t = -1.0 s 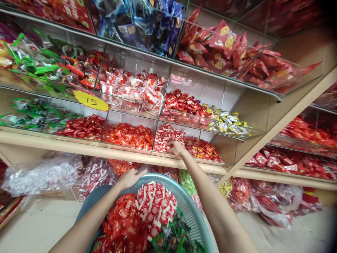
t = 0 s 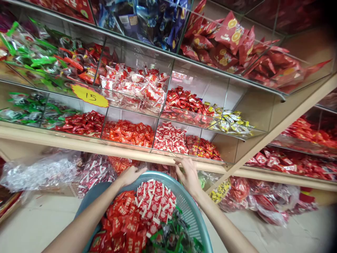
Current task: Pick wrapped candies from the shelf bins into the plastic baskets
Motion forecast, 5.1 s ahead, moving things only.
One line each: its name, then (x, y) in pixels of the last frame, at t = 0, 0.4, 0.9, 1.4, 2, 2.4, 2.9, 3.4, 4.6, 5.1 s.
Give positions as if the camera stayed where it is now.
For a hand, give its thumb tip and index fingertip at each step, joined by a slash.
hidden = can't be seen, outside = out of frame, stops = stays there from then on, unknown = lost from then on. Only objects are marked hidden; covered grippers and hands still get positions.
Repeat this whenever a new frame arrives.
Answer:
teal plastic basket of candies: (151, 218) (151, 218) (151, 211) (152, 210) (151, 215) (150, 213) (150, 213) (151, 217) (150, 220) (150, 220)
red and white wrapped candy: hidden hidden hidden hidden (171, 179) (170, 168) (177, 143) hidden hidden hidden
red and white wrapped candy: hidden hidden hidden hidden hidden hidden hidden hidden (166, 180) (164, 188)
right hand: (177, 166)/(174, 161) (186, 178)/(183, 176) (168, 168)/(169, 166) (172, 170)/(172, 171) (175, 184)/(177, 185) (172, 170)/(173, 171) (175, 148)/(175, 145) (177, 152)/(173, 148) (166, 184)/(164, 179) (166, 193)/(161, 187)

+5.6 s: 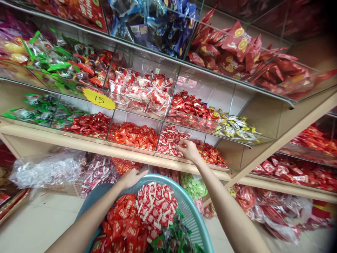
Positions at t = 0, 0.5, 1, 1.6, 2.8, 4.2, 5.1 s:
red and white wrapped candy: hidden hidden hidden (158, 198) (168, 144) hidden hidden
red and white wrapped candy: hidden hidden hidden hidden hidden (159, 188) (167, 153)
right hand: (176, 147)/(178, 148) (169, 157)/(173, 154) (174, 156)/(179, 156) (159, 199)/(162, 198) (167, 147)/(167, 147) (160, 190)/(160, 187) (166, 156)/(166, 156)

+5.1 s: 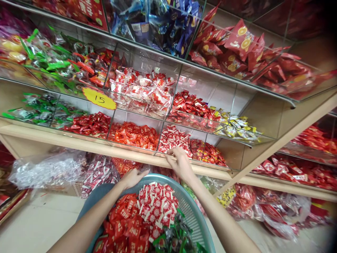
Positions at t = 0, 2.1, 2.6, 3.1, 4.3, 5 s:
red and white wrapped candy: hidden (160, 184) (159, 185) (165, 143) (162, 143) hidden
right hand: (167, 156)/(167, 156) (162, 188)/(161, 183) (160, 186)/(159, 184) (165, 145)/(162, 144) (161, 144)/(163, 147) (161, 148)/(164, 148)

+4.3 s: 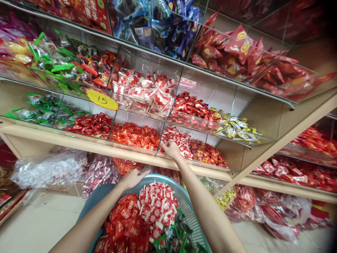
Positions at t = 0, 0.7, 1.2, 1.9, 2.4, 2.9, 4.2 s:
red and white wrapped candies: hidden hidden hidden hidden hidden (148, 193) (171, 147)
right hand: (162, 144)/(164, 148) (162, 149)/(164, 148) (162, 149)/(165, 149) (164, 196)/(162, 193) (147, 193)/(144, 184) (147, 196)/(147, 193) (171, 149)/(170, 148)

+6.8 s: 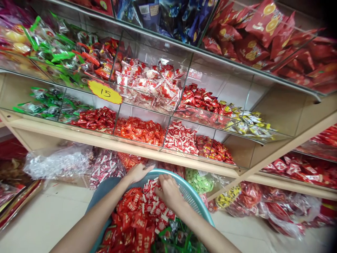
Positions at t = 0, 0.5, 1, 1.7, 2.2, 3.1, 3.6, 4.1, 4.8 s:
red and white wrapped candies: (157, 187) (156, 182) (172, 136) hidden hidden hidden hidden hidden hidden
red and white wrapped candy: hidden hidden hidden hidden hidden (169, 189) (182, 142) hidden hidden
right hand: (160, 188)/(159, 185) (156, 181)/(160, 180) (174, 139)/(169, 135) (175, 138)/(172, 133) (174, 192)/(168, 184) (170, 192)/(168, 188) (183, 143)/(179, 142) (183, 143)/(178, 142) (181, 175)/(175, 169)

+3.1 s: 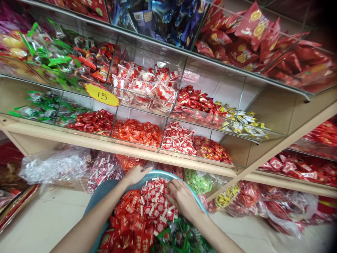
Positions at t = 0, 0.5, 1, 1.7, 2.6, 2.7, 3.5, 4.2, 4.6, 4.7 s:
red and white wrapped candy: (167, 190) (180, 143) hidden hidden hidden hidden hidden hidden hidden hidden
red and white wrapped candy: hidden hidden hidden (173, 170) (171, 172) (176, 162) hidden hidden hidden hidden
red and white wrapped candy: hidden hidden hidden hidden hidden hidden hidden hidden (187, 139) (183, 150)
right hand: (168, 193)/(167, 189) (180, 144)/(177, 143) (180, 144)/(175, 143) (179, 175)/(173, 170) (172, 173)/(171, 172) (176, 163)/(175, 164) (175, 151)/(175, 150) (173, 146)/(176, 144) (184, 139)/(186, 136) (182, 153)/(184, 146)

